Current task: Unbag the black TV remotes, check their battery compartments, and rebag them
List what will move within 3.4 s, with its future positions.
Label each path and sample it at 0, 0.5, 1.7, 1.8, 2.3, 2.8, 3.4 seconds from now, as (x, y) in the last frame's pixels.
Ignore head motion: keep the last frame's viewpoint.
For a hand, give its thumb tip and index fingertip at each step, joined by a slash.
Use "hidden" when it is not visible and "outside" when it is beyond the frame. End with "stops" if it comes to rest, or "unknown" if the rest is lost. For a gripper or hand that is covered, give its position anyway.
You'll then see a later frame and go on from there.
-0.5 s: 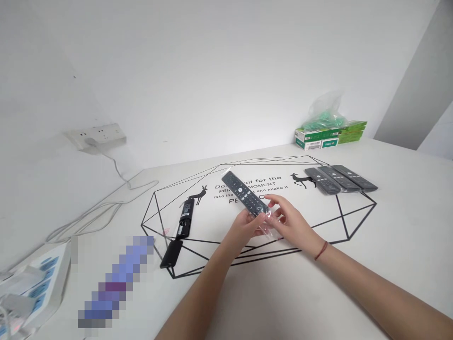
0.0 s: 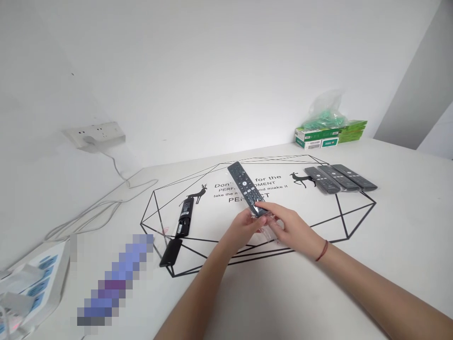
black TV remote: (248, 190) (254, 189) (257, 190) (260, 195) (262, 217) (265, 217) (267, 216)
clear plastic sleeve: (248, 190) (254, 192) (257, 190) (260, 195) (262, 217) (265, 217) (267, 216)
left hand: (269, 217)/(271, 215) (273, 222)/(270, 222) (264, 214)/(263, 198) (263, 214)/(264, 200) (257, 204)/(258, 207) unknown
right hand: (269, 219)/(255, 206) (266, 210)/(264, 204) (276, 213)/(260, 200) (277, 213)/(263, 200) (278, 212)/(272, 204) (271, 206)/(271, 212) (272, 206)/(272, 206)

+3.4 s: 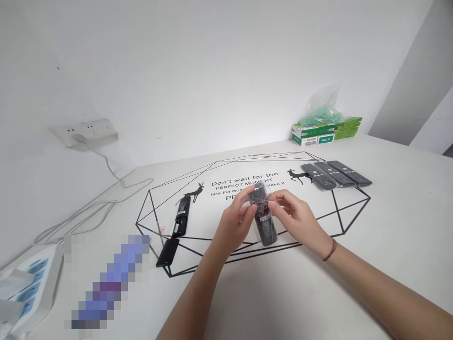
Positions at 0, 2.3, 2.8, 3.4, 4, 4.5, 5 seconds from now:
black TV remote: (263, 214) (304, 173) (306, 178) stops
black TV remote: (181, 216) (181, 216) (181, 216) (185, 217) (197, 212) (215, 202) (237, 194)
black battery cover: (167, 252) (167, 252) (167, 252) (167, 252) (212, 254) (242, 237) (264, 214)
clear plastic sleeve: (263, 214) (304, 173) (306, 178) stops
left hand: (255, 208)/(255, 188) (306, 173)/(302, 175) (261, 197)/(260, 192) (163, 216)/(167, 212) (194, 221)/(193, 215) (218, 215)/(214, 211) (228, 194)/(245, 197)
right hand: (268, 204)/(268, 204) (279, 212)/(270, 201) (272, 211)/(271, 216) (196, 275)/(187, 268) (212, 270)/(216, 267) (246, 242)/(245, 236) (264, 221)/(262, 214)

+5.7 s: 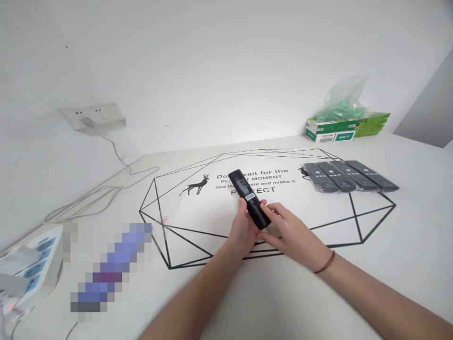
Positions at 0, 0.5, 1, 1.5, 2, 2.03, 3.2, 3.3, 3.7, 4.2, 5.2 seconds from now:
black TV remote: (249, 199) (251, 201) (250, 198) (261, 201) (265, 204) (265, 204) (264, 202) (265, 204) (261, 206) (253, 216) (255, 211)
clear plastic sleeve: (164, 218) (164, 218) (164, 218) (164, 218) (162, 212) (162, 211) (206, 202) (214, 197) (186, 173) (173, 180) (217, 180)
left hand: (243, 197)/(266, 201) (244, 198)/(262, 203) (265, 204)/(254, 196) (269, 208)/(268, 205) (169, 216)/(165, 209) (170, 216)/(167, 209) (210, 200)/(204, 196) (216, 194)/(211, 188) (196, 181)/(196, 182) (186, 182)/(183, 182) (237, 188)/(240, 185)
right hand: (263, 230)/(256, 210) (265, 227)/(257, 211) (268, 223)/(259, 214) (261, 228)/(259, 214) (264, 233)/(265, 226) (264, 233)/(265, 226) (264, 233)/(266, 225) (264, 233)/(266, 225) (265, 235)/(266, 227) (270, 241)/(265, 232) (264, 236)/(261, 218)

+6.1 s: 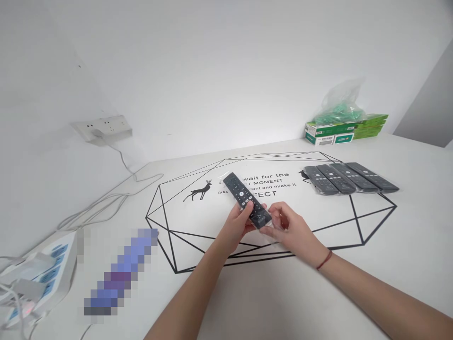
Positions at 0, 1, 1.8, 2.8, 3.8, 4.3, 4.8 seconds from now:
black TV remote: (247, 200) (223, 189) (254, 208) (260, 200) (272, 210) (270, 202) (269, 199)
clear plastic sleeve: (246, 198) (225, 190) (254, 208) (260, 201) (272, 212) (270, 204) (269, 199)
left hand: (253, 201)/(258, 202) (241, 195)/(242, 194) (251, 199)/(261, 204) (275, 229)/(250, 193) (273, 243)/(276, 199) (268, 238)/(263, 193) (274, 225)/(261, 193)
right hand: (262, 227)/(270, 217) (269, 209)/(272, 207) (275, 230)/(262, 231) (266, 221)/(285, 224) (270, 217)/(270, 214) (271, 213)/(280, 207) (270, 207)/(264, 210)

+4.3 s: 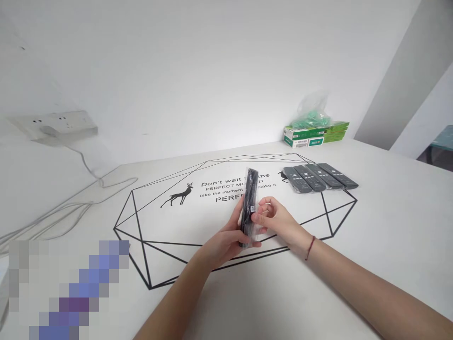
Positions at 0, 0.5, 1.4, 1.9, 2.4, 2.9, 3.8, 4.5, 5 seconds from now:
black TV remote: (249, 206) (250, 201) (275, 195) (365, 157) (348, 168) (346, 166) (345, 174) stops
clear plastic sleeve: (249, 208) (250, 201) (275, 195) (365, 157) (348, 168) (346, 166) (345, 174) stops
left hand: (250, 242)/(245, 196) (255, 228)/(243, 196) (250, 215)/(246, 209) (252, 224)/(253, 222) (253, 230)/(258, 229) (251, 226)/(253, 226) (244, 211)/(248, 203) (247, 209)/(252, 216) (245, 211)/(253, 211)
right hand: (252, 216)/(261, 209) (251, 210)/(246, 213) (252, 209)/(248, 210) (369, 158)/(358, 158) (358, 166)/(362, 164) (360, 162)/(354, 157) (244, 208)/(240, 211) (240, 216)/(242, 218) (244, 219)/(246, 222)

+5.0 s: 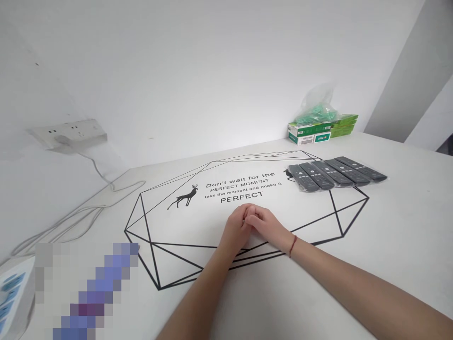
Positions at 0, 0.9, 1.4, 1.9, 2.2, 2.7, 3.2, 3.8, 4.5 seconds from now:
black TV remote: (302, 178) (299, 174) (280, 187) (236, 199) (226, 193) (234, 218) (229, 233) (232, 229) (239, 212)
clear plastic sleeve: (302, 178) (299, 174) (279, 187) (235, 202) (222, 194) (211, 179) (157, 210) (170, 218) (160, 235)
right hand: (249, 220)/(251, 223) (299, 189)/(300, 185) (281, 194)/(284, 187) (245, 215)/(248, 202) (242, 216)/(244, 227) (236, 233)/(233, 240) (233, 244)/(241, 257) (235, 239)/(239, 251) (238, 227)/(237, 231)

